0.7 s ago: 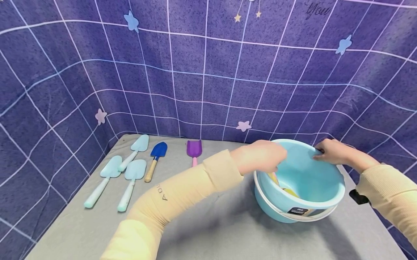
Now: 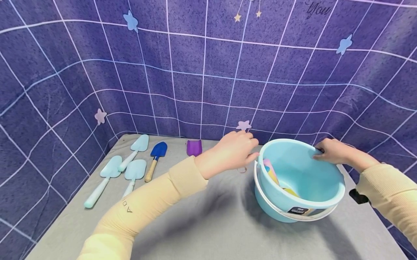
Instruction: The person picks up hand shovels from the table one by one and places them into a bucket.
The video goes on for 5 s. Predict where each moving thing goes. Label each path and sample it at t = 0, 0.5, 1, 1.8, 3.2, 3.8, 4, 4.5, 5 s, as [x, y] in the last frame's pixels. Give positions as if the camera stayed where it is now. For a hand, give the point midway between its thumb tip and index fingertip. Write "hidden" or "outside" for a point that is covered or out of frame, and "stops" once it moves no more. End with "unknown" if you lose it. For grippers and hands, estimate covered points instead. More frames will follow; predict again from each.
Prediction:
purple shovel with pink handle: [194, 152] [194, 152] [194, 152] [194, 155] [191, 155] [193, 146] [195, 139] [208, 135] [232, 130]
left hand: [250, 153] [222, 150] [203, 154] [192, 160] [183, 157] [181, 146] [184, 140] [195, 131] [215, 123]

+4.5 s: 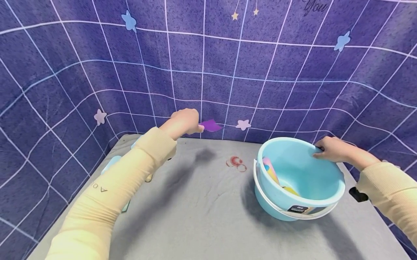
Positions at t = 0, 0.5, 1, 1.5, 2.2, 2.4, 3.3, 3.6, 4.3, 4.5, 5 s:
purple shovel with pink handle: [205, 127] [228, 120] [253, 122] [277, 147] [289, 177] [290, 181] [290, 191] [292, 191] [291, 190] [290, 190] [286, 189]
left hand: [195, 129] [214, 120] [238, 122] [262, 143] [278, 169] [281, 173] [283, 182] [284, 182] [283, 181] [280, 178] [276, 177]

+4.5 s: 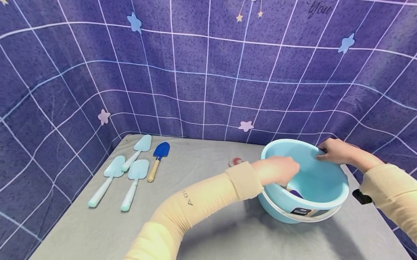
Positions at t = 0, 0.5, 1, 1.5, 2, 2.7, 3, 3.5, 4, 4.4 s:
left hand: [283, 179] [280, 179] [270, 172] [247, 165] [216, 161] [163, 171] [147, 177] [125, 195] stops

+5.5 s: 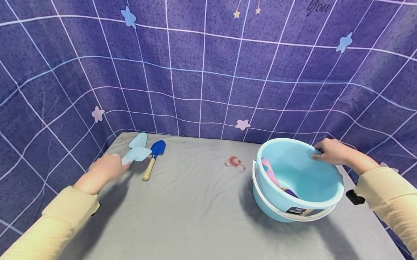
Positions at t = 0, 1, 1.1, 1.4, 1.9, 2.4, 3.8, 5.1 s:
light blue shovel: [128, 159] [166, 134] [173, 132] [190, 126] [215, 121] [247, 129] [288, 180] [287, 188]
left hand: [120, 166] [153, 139] [159, 136] [175, 128] [199, 122] [230, 127] [280, 172] [282, 182]

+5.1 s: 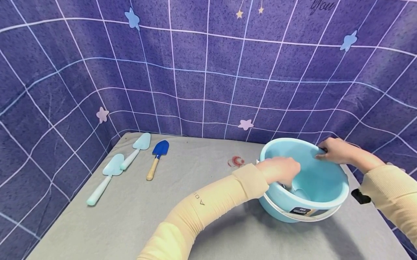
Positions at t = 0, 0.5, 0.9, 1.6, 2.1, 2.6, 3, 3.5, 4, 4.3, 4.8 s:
left hand: [286, 182] [285, 178] [280, 172] [249, 151] [218, 142] [188, 151] [170, 156] [154, 161] [151, 164] stops

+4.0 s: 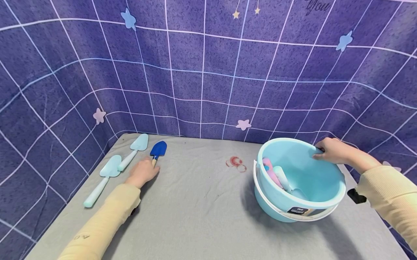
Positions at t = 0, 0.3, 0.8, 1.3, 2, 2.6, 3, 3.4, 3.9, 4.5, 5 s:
dark blue shovel with wooden handle: [156, 157] [156, 157] [156, 157] [153, 153] [161, 147] [181, 130] [196, 125] [220, 123] [252, 127] [280, 142] [295, 165]
left hand: [149, 165] [148, 165] [147, 166] [143, 156] [150, 149] [163, 133] [180, 127] [202, 125] [232, 127] [259, 139] [277, 160]

